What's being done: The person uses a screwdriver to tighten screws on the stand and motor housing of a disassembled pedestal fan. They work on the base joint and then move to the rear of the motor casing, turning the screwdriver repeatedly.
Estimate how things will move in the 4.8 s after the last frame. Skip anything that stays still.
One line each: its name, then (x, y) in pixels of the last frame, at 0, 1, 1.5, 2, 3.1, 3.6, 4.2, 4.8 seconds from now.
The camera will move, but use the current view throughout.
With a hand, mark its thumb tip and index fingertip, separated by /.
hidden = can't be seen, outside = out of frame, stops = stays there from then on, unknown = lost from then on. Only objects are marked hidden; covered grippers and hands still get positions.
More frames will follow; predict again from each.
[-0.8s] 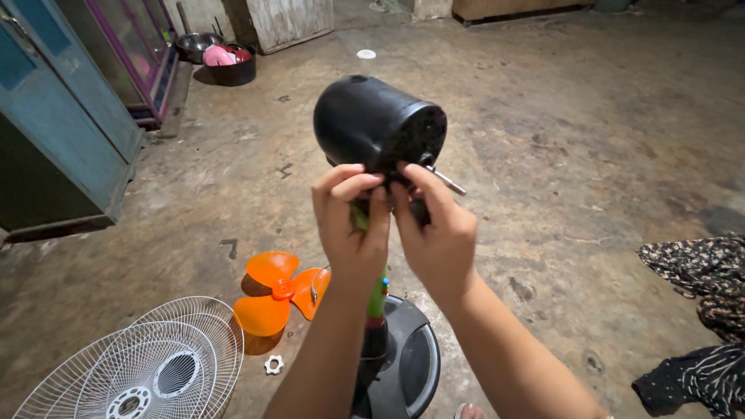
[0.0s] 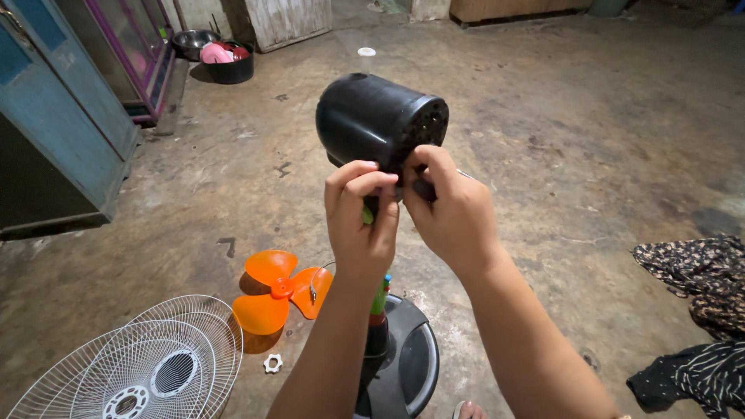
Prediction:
small black screwdriver: (424, 189) (537, 195) (471, 186) (462, 192) (459, 194) (457, 202) (453, 212) (430, 206)
left hand: (390, 194)/(389, 179) (401, 197)/(388, 186) (405, 210)/(401, 189) (408, 213)/(404, 175) (417, 183)/(425, 176) (416, 189)/(429, 174) (372, 201)/(364, 181) (375, 184)/(316, 140)
right hand: (405, 183)/(416, 157) (542, 180)/(538, 176) (481, 196)/(495, 180) (472, 203)/(486, 186) (474, 210)/(488, 191) (477, 214)/(484, 195) (421, 189)/(427, 169) (404, 178)/(411, 171)

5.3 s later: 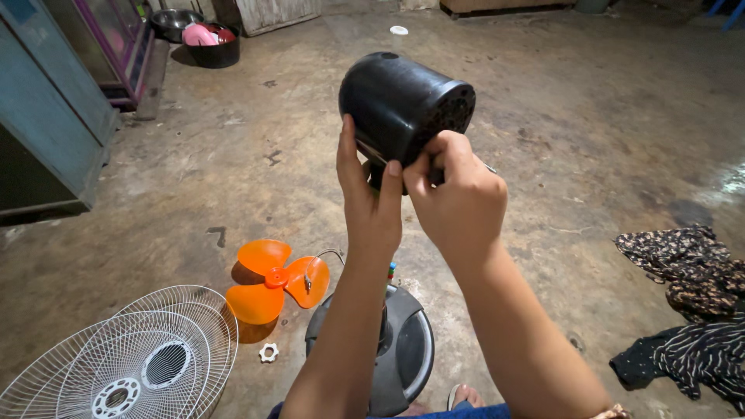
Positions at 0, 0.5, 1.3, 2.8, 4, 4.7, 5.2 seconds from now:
small black screwdriver: (436, 176) (443, 174) (468, 235) (479, 182) (471, 180) (468, 183) (461, 179)
black and green pedestal fan body: (405, 112) (400, 113) (407, 108) (383, 112) stops
left hand: (392, 164)/(346, 121) (399, 174)/(344, 134) (372, 215)/(399, 166) (413, 184)/(420, 193) (416, 181)/(431, 184) (427, 169)/(439, 180) (411, 166)/(434, 165)
right hand: (419, 154)/(433, 146) (426, 155)/(440, 148) (433, 246)/(437, 233) (508, 190)/(507, 176) (480, 187)/(487, 181) (480, 195)/(493, 183) (470, 191)/(484, 179)

